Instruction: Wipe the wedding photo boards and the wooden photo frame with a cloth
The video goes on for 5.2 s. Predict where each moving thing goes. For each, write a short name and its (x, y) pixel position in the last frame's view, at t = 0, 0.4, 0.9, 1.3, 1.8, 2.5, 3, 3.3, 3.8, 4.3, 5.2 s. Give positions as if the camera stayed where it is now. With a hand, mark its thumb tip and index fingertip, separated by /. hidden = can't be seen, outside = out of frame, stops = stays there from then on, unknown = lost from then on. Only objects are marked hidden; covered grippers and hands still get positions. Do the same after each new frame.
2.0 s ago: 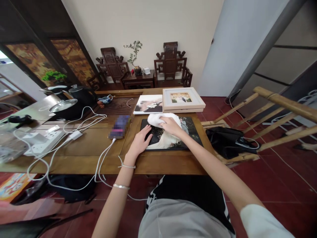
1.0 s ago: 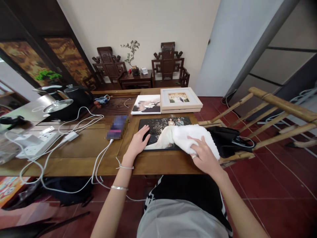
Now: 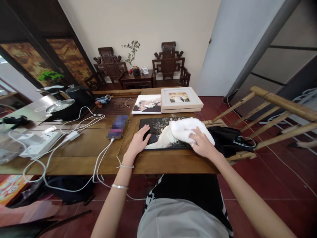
white fluffy cloth: (191, 131) (195, 140) (184, 118) (191, 139) (186, 129) (180, 137) (172, 123) (169, 118) (180, 143) (175, 124) (181, 123)
right hand: (191, 142)/(186, 143) (196, 153)/(189, 154) (182, 122)/(178, 122) (189, 154)/(182, 153) (185, 138)/(180, 139) (178, 152)/(172, 150) (169, 131)/(165, 129) (164, 123)/(161, 122) (180, 156)/(173, 155) (169, 131)/(164, 129) (174, 128)/(171, 128)

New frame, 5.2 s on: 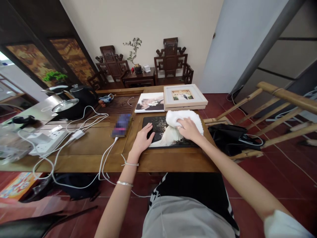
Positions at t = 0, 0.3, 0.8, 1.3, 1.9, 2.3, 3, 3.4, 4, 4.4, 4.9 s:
white fluffy cloth: (185, 121) (157, 117) (187, 115) (198, 139) (188, 116) (199, 140) (188, 120) (194, 138) (183, 121) (184, 142) (173, 116)
right hand: (178, 126)/(174, 126) (153, 119)/(149, 120) (182, 119)/(178, 120) (199, 154)/(194, 155) (185, 121)/(182, 123) (198, 154)/(192, 156) (185, 127)/(181, 128) (192, 153)/(186, 153) (177, 130)/(172, 128) (184, 160)/(173, 158) (166, 121)/(162, 120)

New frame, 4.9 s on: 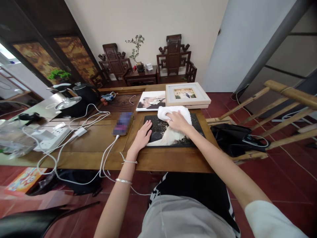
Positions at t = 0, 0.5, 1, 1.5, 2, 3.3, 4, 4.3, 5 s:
white fluffy cloth: (174, 115) (187, 139) (180, 120) (171, 139) (183, 120) (197, 137) (192, 122) (199, 141) (180, 114)
right hand: (168, 120)/(164, 119) (184, 153)/(178, 152) (172, 126)/(168, 124) (171, 155)/(166, 155) (174, 125)/(172, 124) (194, 151)/(191, 152) (186, 128)/(183, 128) (194, 154)/(189, 155) (173, 116)/(171, 117)

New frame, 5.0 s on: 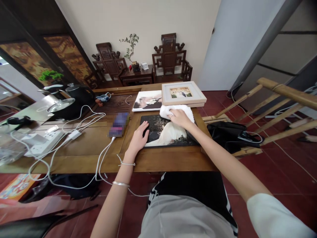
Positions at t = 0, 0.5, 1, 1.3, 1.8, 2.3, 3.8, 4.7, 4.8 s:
white fluffy cloth: (177, 114) (178, 141) (166, 114) (170, 136) (179, 119) (164, 136) (189, 115) (189, 116) (188, 113)
left hand: (149, 130)/(150, 124) (149, 130)/(151, 124) (149, 130)/(151, 124) (149, 130)/(151, 123) (149, 130)/(151, 124) (143, 124)/(145, 117) (150, 131)/(151, 124) stops
right hand: (170, 115)/(167, 117) (171, 155)/(166, 153) (158, 118)/(156, 119) (162, 149)/(159, 146) (170, 124)/(169, 125) (159, 152)/(156, 151) (183, 118)/(180, 118) (184, 120)/(182, 121) (183, 116)/(181, 117)

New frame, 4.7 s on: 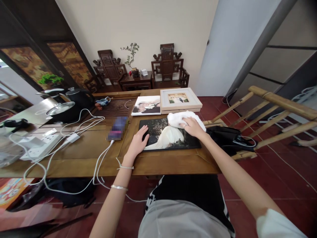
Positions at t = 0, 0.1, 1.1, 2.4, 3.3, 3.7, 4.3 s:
white fluffy cloth: (186, 120) (185, 118) (185, 123) (181, 116) (176, 127) (171, 121) (171, 136)
right hand: (181, 124)/(179, 125) (180, 120)/(178, 121) (180, 129)/(178, 130) (176, 116)/(175, 118) (169, 131)/(167, 135) (163, 122)/(162, 124) (163, 145)/(160, 144)

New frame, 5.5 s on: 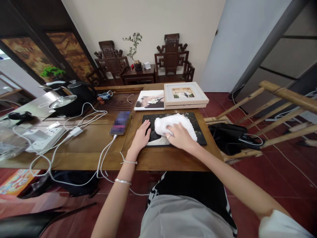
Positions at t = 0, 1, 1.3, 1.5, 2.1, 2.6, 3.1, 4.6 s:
white fluffy cloth: (175, 126) (184, 125) (165, 115) (156, 115) (194, 120) (196, 131) (189, 113) (185, 139)
right hand: (167, 133)/(165, 134) (177, 133)/(175, 134) (157, 116)/(154, 117) (149, 116)/(146, 118) (189, 129)/(188, 130) (190, 139)/(190, 143) (183, 114)/(182, 116) (178, 151)/(176, 153)

